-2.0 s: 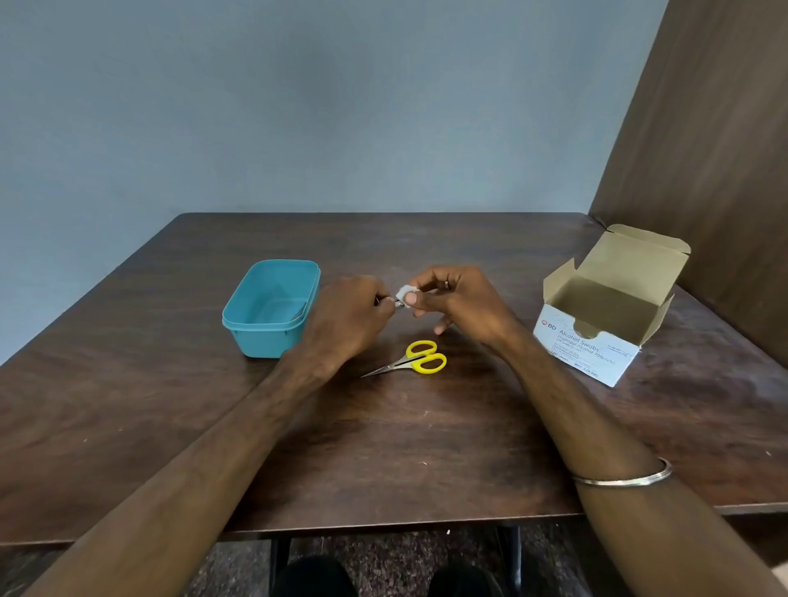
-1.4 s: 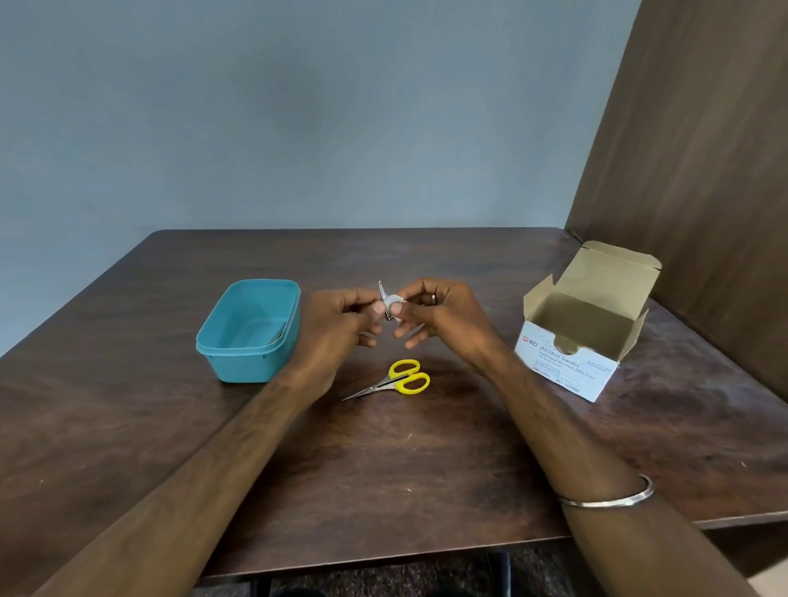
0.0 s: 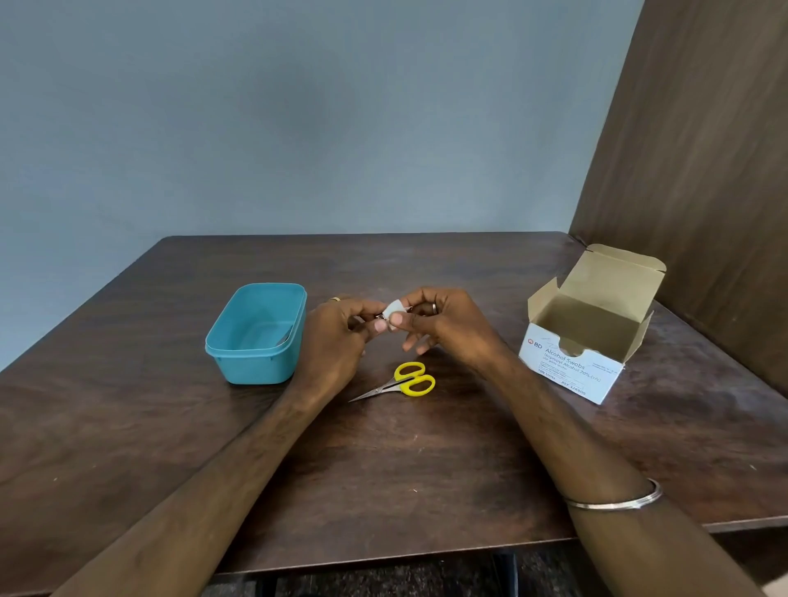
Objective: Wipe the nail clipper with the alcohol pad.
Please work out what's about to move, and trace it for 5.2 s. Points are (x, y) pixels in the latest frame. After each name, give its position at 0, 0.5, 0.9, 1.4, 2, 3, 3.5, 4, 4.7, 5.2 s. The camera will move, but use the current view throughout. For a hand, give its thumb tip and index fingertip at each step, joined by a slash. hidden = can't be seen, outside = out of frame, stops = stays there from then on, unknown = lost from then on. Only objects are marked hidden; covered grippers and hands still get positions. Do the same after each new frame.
white alcohol pad: (394, 309) (403, 298) (404, 305) (405, 299) (404, 297) (407, 292) (400, 303) (396, 307) (405, 298) (403, 297)
left hand: (383, 318)/(393, 307) (398, 320)/(392, 302) (388, 325)/(392, 314) (389, 313)/(387, 302) (383, 309)/(379, 303) (372, 305)/(378, 297) (386, 319)/(398, 311) (380, 322)/(394, 313) (378, 323)/(392, 309) (380, 327)/(385, 305)
right hand: (394, 317)/(394, 312) (402, 302)/(395, 305) (403, 310)/(407, 317) (403, 304)/(402, 312) (404, 302)/(405, 309) (409, 292)/(403, 285) (394, 306)/(411, 289) (393, 308)/(403, 304) (404, 293)/(400, 303) (403, 294)/(401, 291)

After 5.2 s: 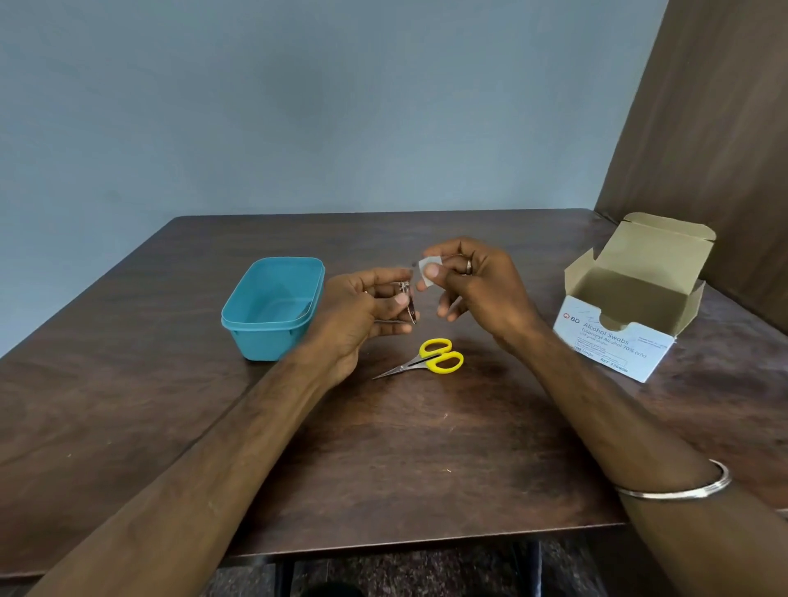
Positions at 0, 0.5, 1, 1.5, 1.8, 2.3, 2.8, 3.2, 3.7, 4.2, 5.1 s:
metal nail clipper: (408, 299) (408, 287) (409, 284) (407, 280) (406, 276) (402, 274) (408, 290) (410, 289) (405, 274) (406, 269) (406, 276)
white alcohol pad: (428, 268) (416, 294) (417, 299) (417, 299) (415, 298) (416, 292) (416, 285) stops
left hand: (404, 301)/(408, 278) (402, 295)/(403, 269) (406, 275)/(408, 267) (404, 271)/(409, 279) (404, 271)/(409, 278) (403, 272)/(406, 276) (395, 277)/(402, 270) (397, 275)/(406, 269) (400, 277)/(392, 242) (401, 278)/(393, 244) (401, 274)/(401, 258)
right hand: (428, 266)/(426, 262) (409, 291)/(414, 289) (406, 292)/(408, 280) (409, 290)/(410, 285) (407, 299)/(408, 282) (409, 292)/(408, 280) (411, 285)/(411, 279) (412, 283)/(412, 281) (413, 290)/(413, 275) (414, 285)/(412, 268) (412, 283)/(414, 258)

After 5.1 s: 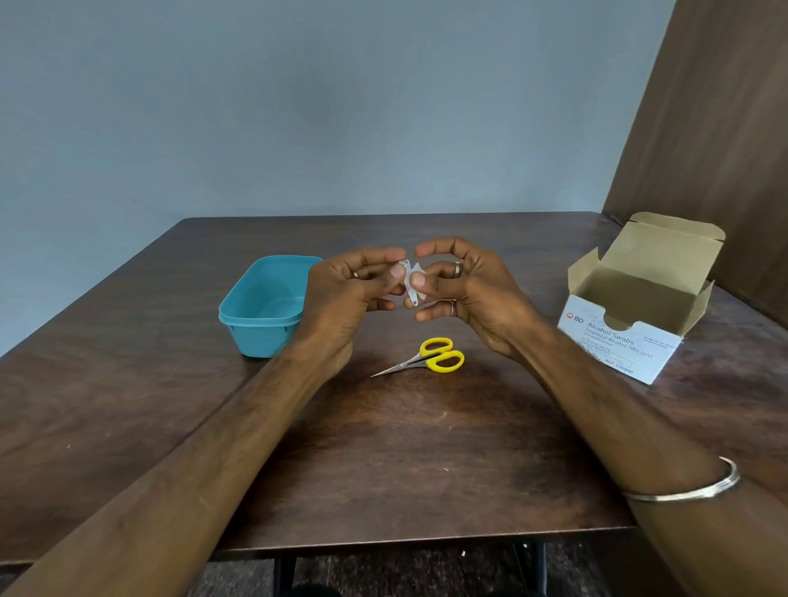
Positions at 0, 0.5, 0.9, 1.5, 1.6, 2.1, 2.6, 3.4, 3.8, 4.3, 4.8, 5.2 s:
white alcohol pad: (415, 281) (413, 288) (424, 267) (425, 260) (426, 258) (426, 259) (424, 266) (421, 272) stops
left hand: (401, 271)/(402, 255) (402, 272)/(407, 251) (403, 271)/(396, 244) (409, 272)/(395, 236) (409, 271)/(395, 236) (408, 271)/(394, 235) (415, 282)/(403, 237) (416, 286)/(404, 232) (417, 286)/(403, 232) (419, 287)/(403, 230) (417, 283)/(399, 226) (404, 278)/(387, 233)
right hand: (412, 280)/(414, 256) (411, 286)/(410, 264) (423, 263)/(423, 253) (422, 266)/(427, 243) (425, 264)/(429, 242) (425, 266)/(427, 242) (426, 274)/(426, 253) (426, 274)/(417, 263) (426, 276)/(418, 260) (426, 276)/(421, 255) (426, 276)/(421, 255) (423, 276)/(422, 247)

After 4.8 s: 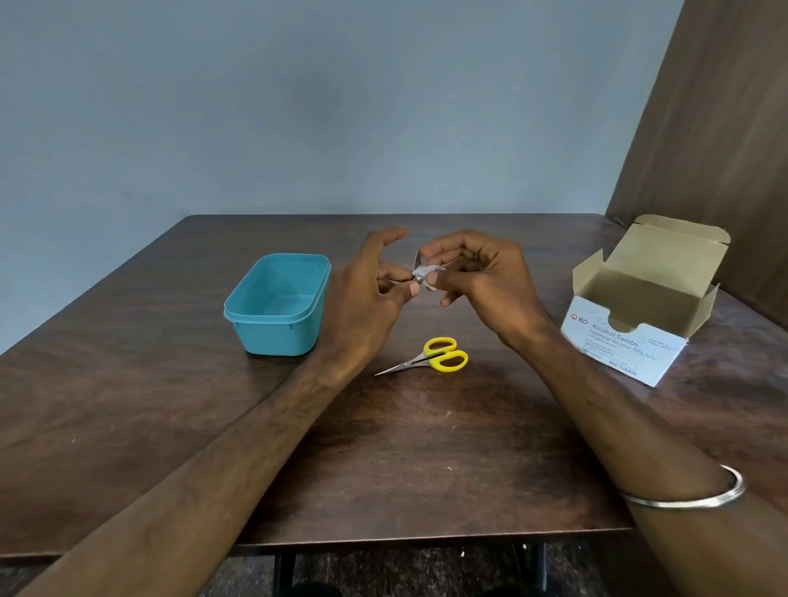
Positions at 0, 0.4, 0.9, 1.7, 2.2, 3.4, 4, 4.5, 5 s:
left hand: (422, 282)/(405, 225) (409, 277)/(392, 232) (419, 280)/(395, 231) (421, 289)/(399, 231) (423, 289)/(401, 229) (415, 288)/(406, 253) (410, 290)/(405, 257) (420, 289)/(412, 256) (422, 290)/(416, 258)
right hand: (430, 275)/(426, 254) (428, 275)/(427, 247) (424, 281)/(423, 250) (424, 280)/(428, 242) (427, 277)/(430, 240) (427, 270)/(434, 231) (429, 268)/(449, 217) (425, 271)/(443, 221) (427, 272)/(443, 223)

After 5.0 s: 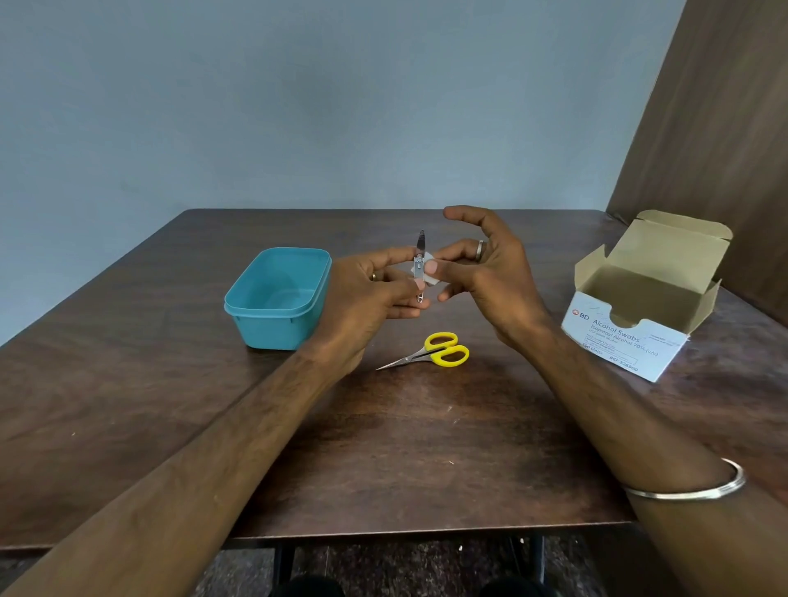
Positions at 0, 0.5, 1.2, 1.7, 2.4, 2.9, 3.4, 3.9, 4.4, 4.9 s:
metal nail clipper: (419, 265) (418, 265) (415, 266) (411, 266) (416, 273) (413, 271) (409, 271) (404, 261) (336, 205) (325, 241)
white alcohol pad: (427, 267) (424, 271) (428, 270) (452, 246) (432, 275) (434, 278) (428, 286) (447, 279) stops
left hand: (424, 284)/(418, 252) (422, 282)/(417, 251) (423, 286)/(414, 250) (398, 268)/(415, 239) (414, 276)/(422, 249) (412, 279)/(409, 268) (412, 278)/(409, 267) (402, 267)/(403, 255) (347, 214)/(343, 198) (297, 286)/(291, 283)
right hand: (429, 266)/(445, 218) (424, 270)/(440, 222) (424, 275)/(431, 232) (449, 251)/(442, 225) (431, 283)/(422, 254) (434, 289)/(425, 253) (424, 291)/(424, 256) (443, 281)/(441, 258) (451, 283)/(437, 269) (452, 284)/(439, 270)

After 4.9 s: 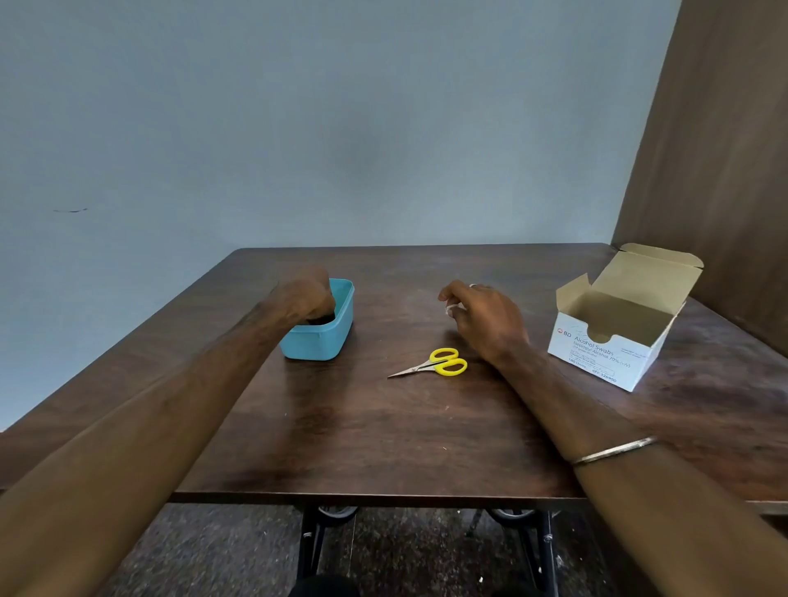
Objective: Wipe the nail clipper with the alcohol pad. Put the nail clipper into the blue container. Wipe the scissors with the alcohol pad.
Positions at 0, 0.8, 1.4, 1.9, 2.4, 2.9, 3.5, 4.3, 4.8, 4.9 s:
metal nail clipper: (348, 272) (336, 312) stops
white alcohol pad: (453, 308) (456, 306) (452, 307) (428, 286) (439, 284) (461, 285) (446, 289) (427, 296) stops
yellow-handled scissors: (435, 364) (435, 364) (436, 358) (426, 324) (443, 326) (465, 310) (447, 314) (425, 305) stops
left hand: (326, 309)/(321, 307) (419, 313)/(422, 320) (442, 338)/(432, 343) (422, 312)/(421, 315) (443, 321)/(449, 329) (466, 315)/(448, 330) (443, 286)/(439, 309) (410, 275)/(408, 307) stops
right hand: (456, 308)/(444, 296) (457, 308)/(447, 294) (455, 310)/(446, 303) (432, 282)/(428, 279) (442, 273)/(444, 275) (477, 290)/(464, 277) (456, 302)/(444, 295) (426, 295)/(426, 292) stops

